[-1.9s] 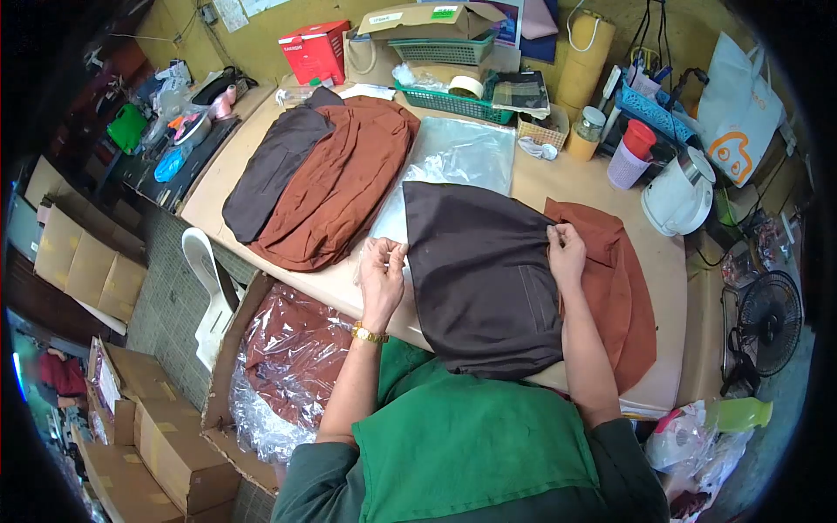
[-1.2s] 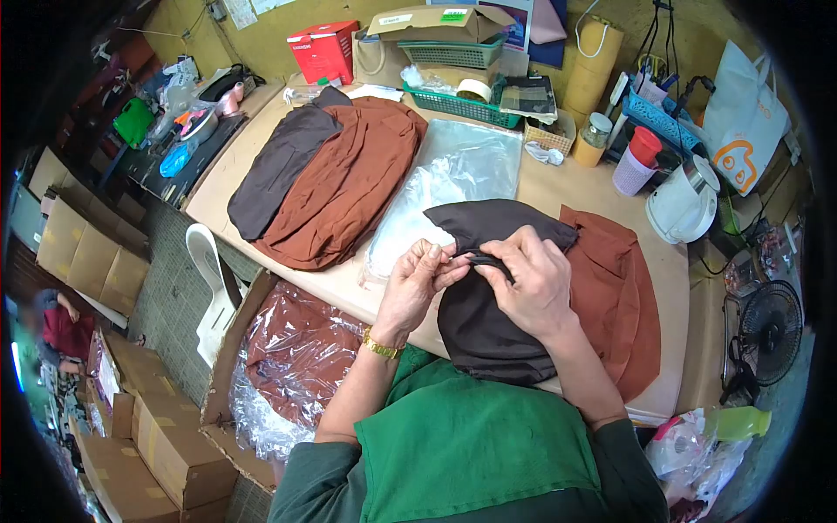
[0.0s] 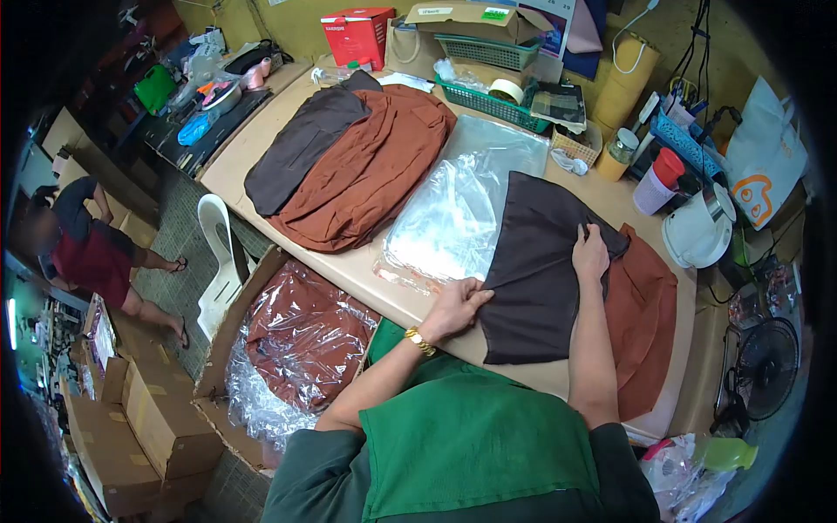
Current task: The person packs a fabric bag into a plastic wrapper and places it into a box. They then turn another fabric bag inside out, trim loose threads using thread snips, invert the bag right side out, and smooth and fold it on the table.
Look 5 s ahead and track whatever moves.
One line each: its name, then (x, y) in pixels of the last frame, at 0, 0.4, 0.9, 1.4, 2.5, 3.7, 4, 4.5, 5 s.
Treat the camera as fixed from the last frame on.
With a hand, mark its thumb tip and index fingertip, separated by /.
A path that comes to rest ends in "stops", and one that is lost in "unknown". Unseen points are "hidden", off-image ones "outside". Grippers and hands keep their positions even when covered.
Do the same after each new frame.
rust-brown fabric bag with dark lining: (569, 285) (580, 282) (586, 280) (587, 282) (581, 279) (551, 294) (498, 253) (492, 246) (505, 273)
black thread snips: (583, 233) (510, 254) (499, 267) (519, 256) hidden (475, 225) (555, 103) hidden hidden
left hand: (493, 292)/(485, 297) (489, 305)/(477, 312) (486, 307)/(486, 317) (469, 297)/(480, 307) (389, 270)/(378, 252) (421, 363)/(410, 370) (338, 314)/(370, 273) (550, 396)/(546, 389) (497, 312)/(486, 270)
right hand: (581, 229)/(587, 228) (508, 251)/(511, 247) (495, 270)/(498, 264) (509, 249)/(517, 251) (535, 304)/(552, 281) (469, 233)/(482, 216) (532, 107)/(529, 125) (610, 255)/(611, 253) (606, 273)/(615, 269)

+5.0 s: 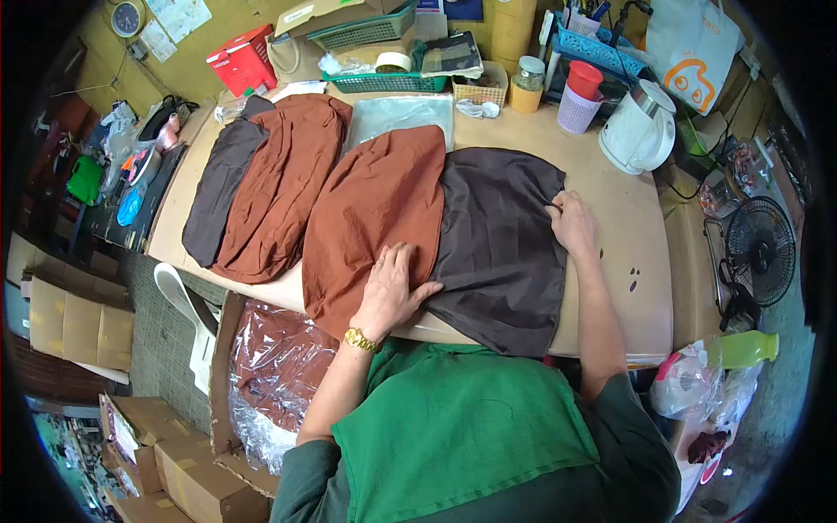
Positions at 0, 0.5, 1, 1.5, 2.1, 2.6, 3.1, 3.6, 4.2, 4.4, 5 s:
rust-brown fabric bag with dark lining: (438, 242) (440, 219) (398, 246) (349, 272) (447, 206) (388, 136) (499, 156) (483, 198) (427, 236) (372, 221) (410, 230)
left hand: (436, 285)/(412, 247) (423, 230)/(424, 221) (382, 251)/(398, 237) (393, 270)/(396, 242) (505, 338)/(514, 325) (400, 232)/(395, 214) (394, 232)/(354, 200) (372, 293)/(361, 260) (397, 254)/(385, 241) (352, 237)/(345, 225) (386, 264)/(359, 251)
right hand: (546, 206)/(555, 200) (518, 129)/(492, 104) (425, 276)/(407, 249) (468, 276)/(458, 194) (413, 236)/(398, 217) (467, 133)/(456, 109) (521, 153)/(511, 129) (551, 128)/(543, 105) (430, 251)/(428, 228) (432, 279)/(424, 251) (459, 240)/(462, 215)

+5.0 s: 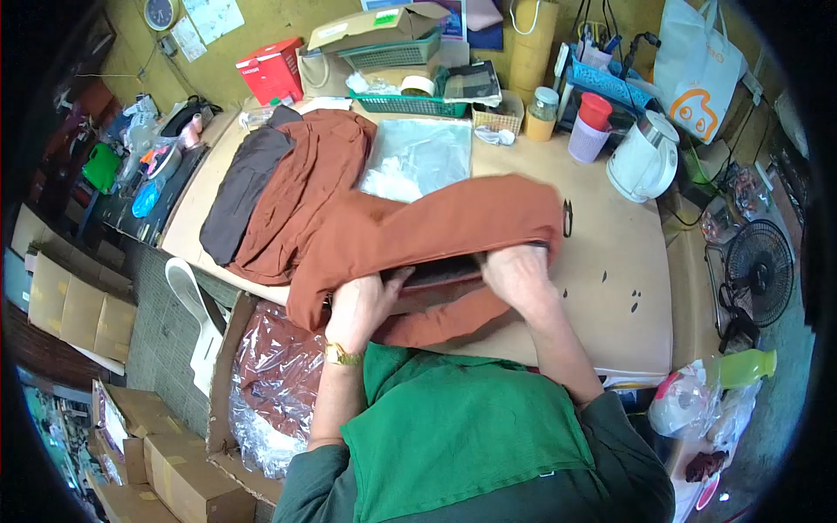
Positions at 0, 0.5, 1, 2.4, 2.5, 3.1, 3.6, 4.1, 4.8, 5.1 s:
rust-brown fabric bag with dark lining: (432, 242) (427, 270) (412, 240) (453, 261) (451, 261) (465, 213) (471, 229) (474, 230) (473, 234) (481, 224)
black thread snips: (568, 217) (568, 217) (568, 217) (568, 217) (556, 202) hidden hidden hidden hidden hidden
left hand: (407, 272)/(381, 259) (461, 286)/(462, 274) (434, 251)/(428, 238) (360, 238)/(341, 217) (365, 221)/(353, 207) (352, 161)/(349, 162) (402, 281)/(392, 280) (424, 307)/(413, 282) (428, 270)/(415, 277) (435, 288)/(428, 292)
right hand: (476, 253)/(479, 231) (503, 302)/(523, 256) (512, 311)/(509, 300) (561, 218)/(563, 205) (548, 209)/(562, 197) (569, 137)/(571, 132) (532, 281)/(533, 257) (524, 304)/(520, 271) (511, 289)/(521, 288) (486, 259)/(492, 257)

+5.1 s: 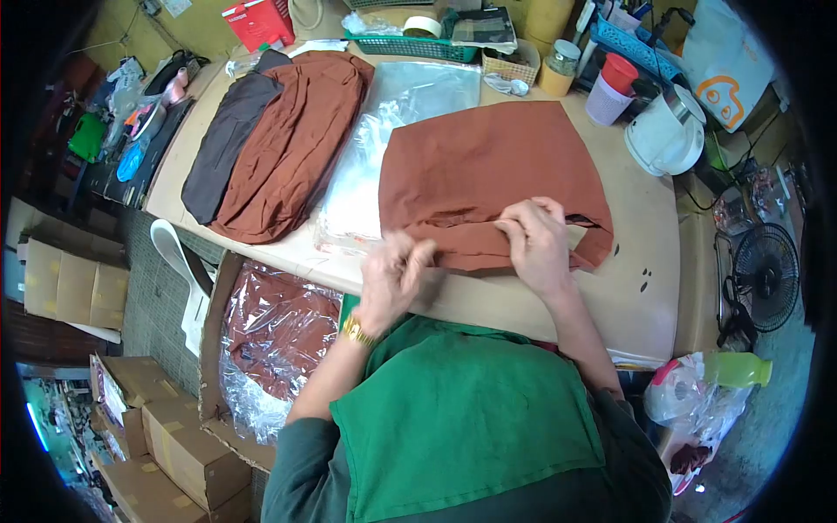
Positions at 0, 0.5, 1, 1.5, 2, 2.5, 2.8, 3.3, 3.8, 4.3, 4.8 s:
rust-brown fabric bag with dark lining: (490, 180) (481, 187) (488, 207) (496, 210) (491, 199) (483, 202) (479, 201) (477, 203) (466, 201) (468, 206) (459, 205)
left hand: (436, 252)/(428, 256) (381, 243)/(410, 235) (424, 279)/(418, 255) (430, 287)/(429, 271) (471, 287)/(485, 266) (494, 256)/(491, 232) (495, 245)/(488, 243) (498, 219)/(499, 205) (447, 207)/(435, 175) (465, 205)/(453, 173) (478, 250)/(477, 233)
right hand: (497, 223)/(504, 221) (505, 272)/(511, 261) (492, 281)/(493, 271) (459, 296)/(463, 275) (495, 274)/(500, 246) (486, 293)/(491, 252) (475, 296)/(483, 259) (478, 296)/(480, 261) (483, 278)/(490, 247) (487, 279)/(488, 248) (484, 284)/(487, 256)

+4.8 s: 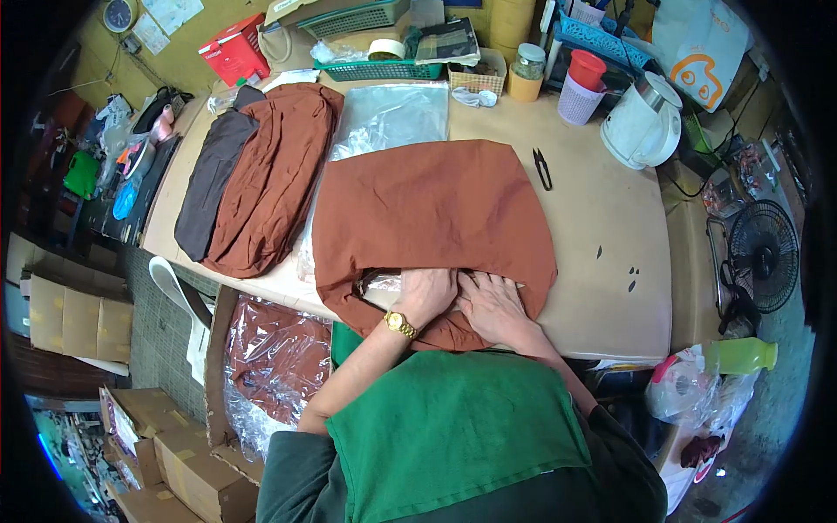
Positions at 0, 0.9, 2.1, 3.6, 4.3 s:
rust-brown fabric bag with dark lining: (434, 225) (434, 220) (464, 222) (445, 185) (454, 235)
left hand: (453, 269)/(451, 251) (467, 229)/(462, 222) (409, 302)/(399, 299) (315, 156)/(315, 155) (363, 298)/(345, 287)
right hand: (462, 301)/(463, 273) (462, 302)/(456, 269) (432, 312)/(438, 298) (564, 100)/(563, 100) (567, 281)/(572, 271)

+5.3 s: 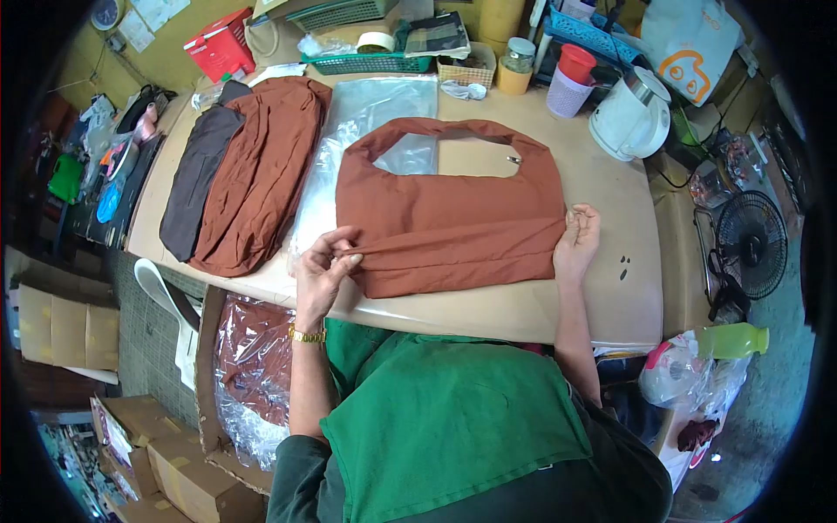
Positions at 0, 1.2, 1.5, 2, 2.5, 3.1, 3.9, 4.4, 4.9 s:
rust-brown fabric bag with dark lining: (451, 225) (472, 229) (476, 237) (475, 243) (479, 238) (444, 236) (459, 242) (458, 251) (460, 241)
left hand: (355, 253)/(350, 244) (384, 260)/(376, 255) (375, 233)/(369, 244) (362, 259)/(357, 258) (363, 243)/(360, 247) (462, 285)/(468, 243) (340, 265)/(327, 252) (405, 286)/(394, 266) (370, 295)/(373, 285)
right hand: (571, 211)/(569, 209) (589, 244)/(586, 242) (581, 237)/(581, 238) (563, 283)/(571, 282) (588, 262)/(596, 257) (539, 231)/(540, 239) (553, 286)/(577, 272) (544, 273)/(555, 242) (557, 293)/(560, 287)

